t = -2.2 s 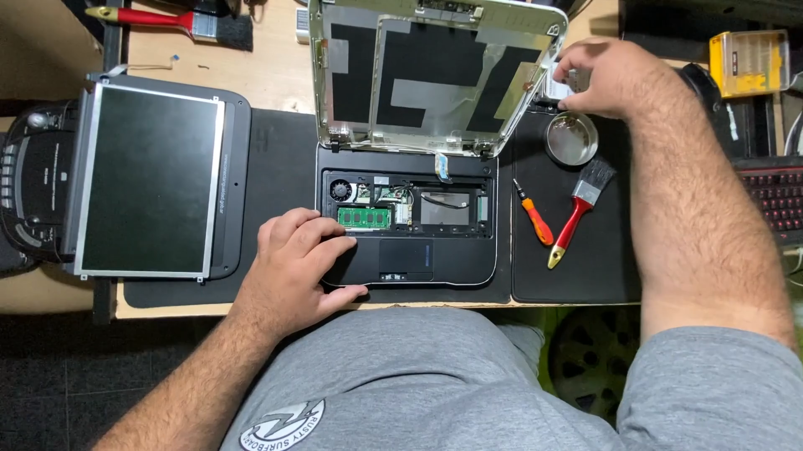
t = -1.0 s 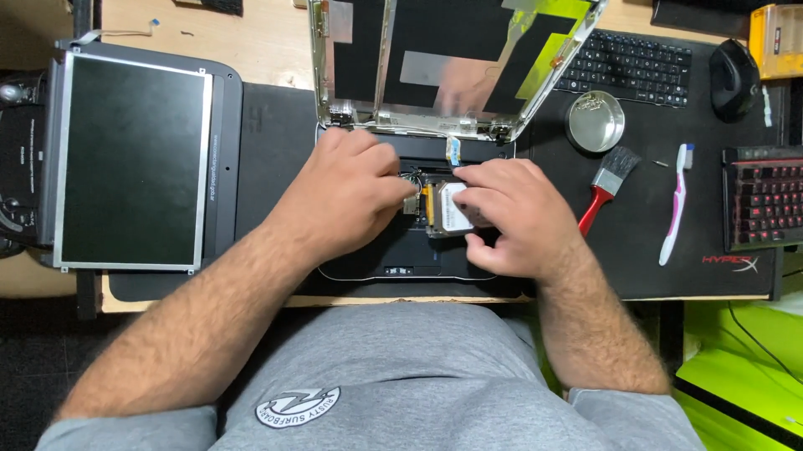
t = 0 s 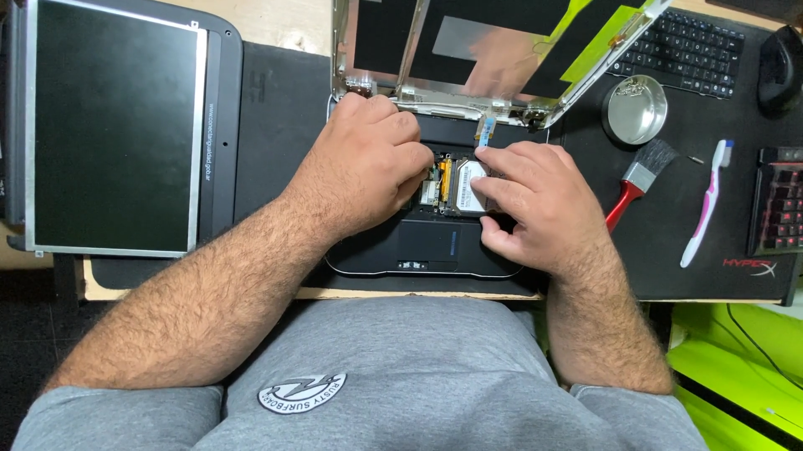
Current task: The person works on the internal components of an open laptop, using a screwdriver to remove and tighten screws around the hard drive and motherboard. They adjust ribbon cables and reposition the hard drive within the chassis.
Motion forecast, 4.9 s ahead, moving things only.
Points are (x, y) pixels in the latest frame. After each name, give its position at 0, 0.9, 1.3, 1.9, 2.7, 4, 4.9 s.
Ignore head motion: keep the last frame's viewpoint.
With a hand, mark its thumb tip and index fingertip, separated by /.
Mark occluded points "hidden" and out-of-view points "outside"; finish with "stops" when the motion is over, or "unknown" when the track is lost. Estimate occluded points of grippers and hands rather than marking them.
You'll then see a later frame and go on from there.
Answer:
left hand: (426, 158)/(411, 166) (418, 154)/(409, 165) (420, 158)/(411, 166) (418, 159)/(409, 168) (423, 178)/(442, 187) (405, 182)/(423, 191) (406, 180)/(424, 192)
right hand: (482, 213)/(475, 180) (482, 213)/(477, 180) (479, 213)/(472, 182) (484, 214)/(479, 189) (486, 215)/(483, 182) (499, 225)/(490, 175) (494, 222)/(492, 201)

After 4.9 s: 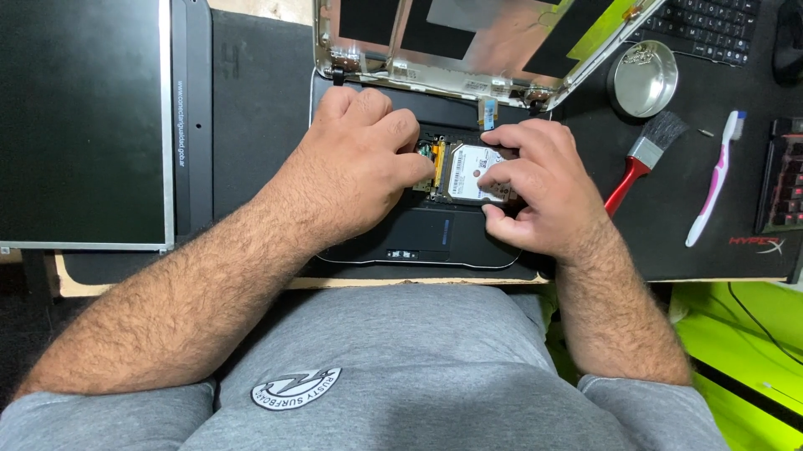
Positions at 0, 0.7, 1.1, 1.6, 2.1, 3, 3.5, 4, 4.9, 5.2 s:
laptop hard drive: (478, 174) (469, 179) (468, 181) (473, 181) (473, 177) (456, 177) hidden hidden hidden hidden
left hand: (394, 161)/(413, 174) (400, 165)/(417, 175) (403, 171)/(417, 180) (402, 170)/(423, 182) (411, 165)/(429, 177) (409, 168)/(426, 181) (393, 158)/(387, 171) (393, 161)/(396, 174) (395, 161)/(387, 169) (392, 165)/(386, 168)
right hand: (489, 204)/(486, 182) (491, 217)/(468, 163) (485, 212)/(464, 168) (490, 211)/(467, 173) (492, 213)/(489, 169) (464, 208)/(461, 168) (432, 166)/(430, 156) (432, 163)/(436, 159) (425, 160)/(420, 154) (426, 173)/(420, 161)

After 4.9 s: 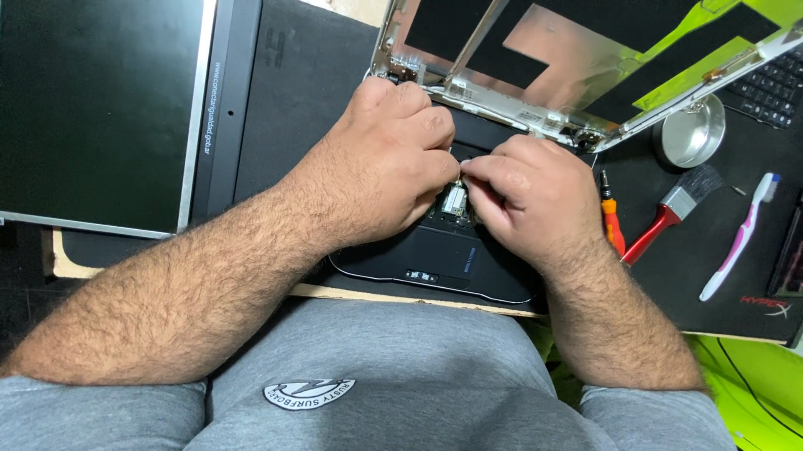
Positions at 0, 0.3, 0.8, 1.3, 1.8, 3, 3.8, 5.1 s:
left hand: (442, 172)/(432, 178) (437, 175)/(432, 177) (444, 180)/(434, 175) (442, 174)/(437, 165) (439, 164)/(429, 167) (433, 169)/(430, 168) (454, 162)/(445, 167) (451, 163)/(457, 168)
right hand: (469, 174)/(465, 167) (468, 187)/(463, 174) (454, 183)/(476, 173) (483, 175)/(492, 170) (480, 164)/(484, 164) (482, 173)/(474, 162) (494, 174)/(491, 168) (497, 176)/(505, 180)

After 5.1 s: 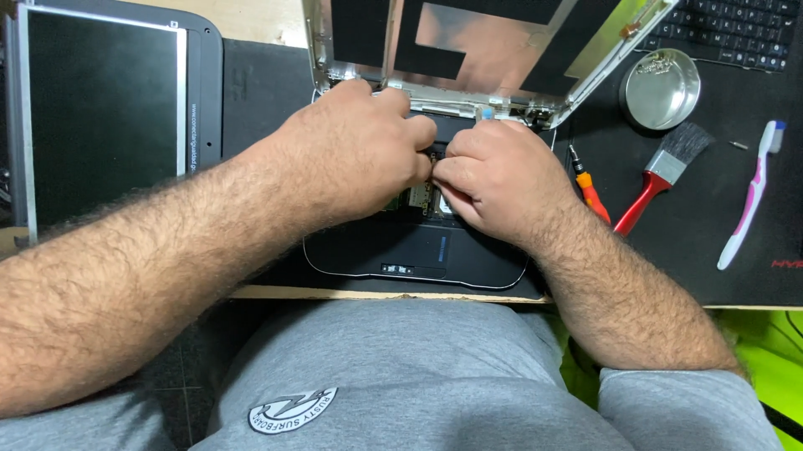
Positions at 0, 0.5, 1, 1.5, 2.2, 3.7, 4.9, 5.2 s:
orange-handled screwdriver: (590, 193) (590, 193) (596, 188) (637, 218) (519, 192) (743, 140) (597, 133) (596, 153)
left hand: (397, 170)/(405, 175) (397, 160)/(400, 167) (395, 155)/(407, 170) (398, 172)/(420, 158) (393, 162)/(406, 166) (393, 137)/(407, 151) (392, 137)/(396, 160) (407, 145)/(388, 157)
right hand: (438, 176)/(447, 179) (446, 173)/(447, 172) (574, 206)/(588, 159) (565, 270)/(593, 170) (461, 171)/(461, 158) (690, 81)/(682, 95) (572, 138)/(576, 130) (433, 160)/(436, 144)

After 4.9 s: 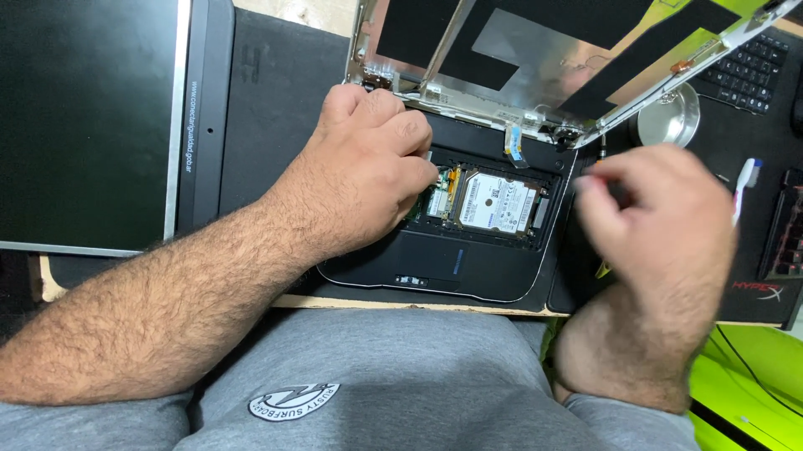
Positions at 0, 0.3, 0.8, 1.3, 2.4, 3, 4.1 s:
orange-handled screwdriver: (601, 169) (599, 188) stops
left hand: (412, 161)/(414, 186) (428, 172)/(407, 183) (414, 174)/(409, 189) (413, 167)/(411, 186) (415, 169)/(407, 186) (413, 166)/(408, 187) (444, 186)/(432, 189)
right hand: (589, 179)/(593, 172) (449, 187)/(452, 170) (470, 191)/(465, 185) (451, 186)/(459, 184) (472, 194)/(456, 185) (463, 194)/(459, 186) (462, 186)/(464, 180)

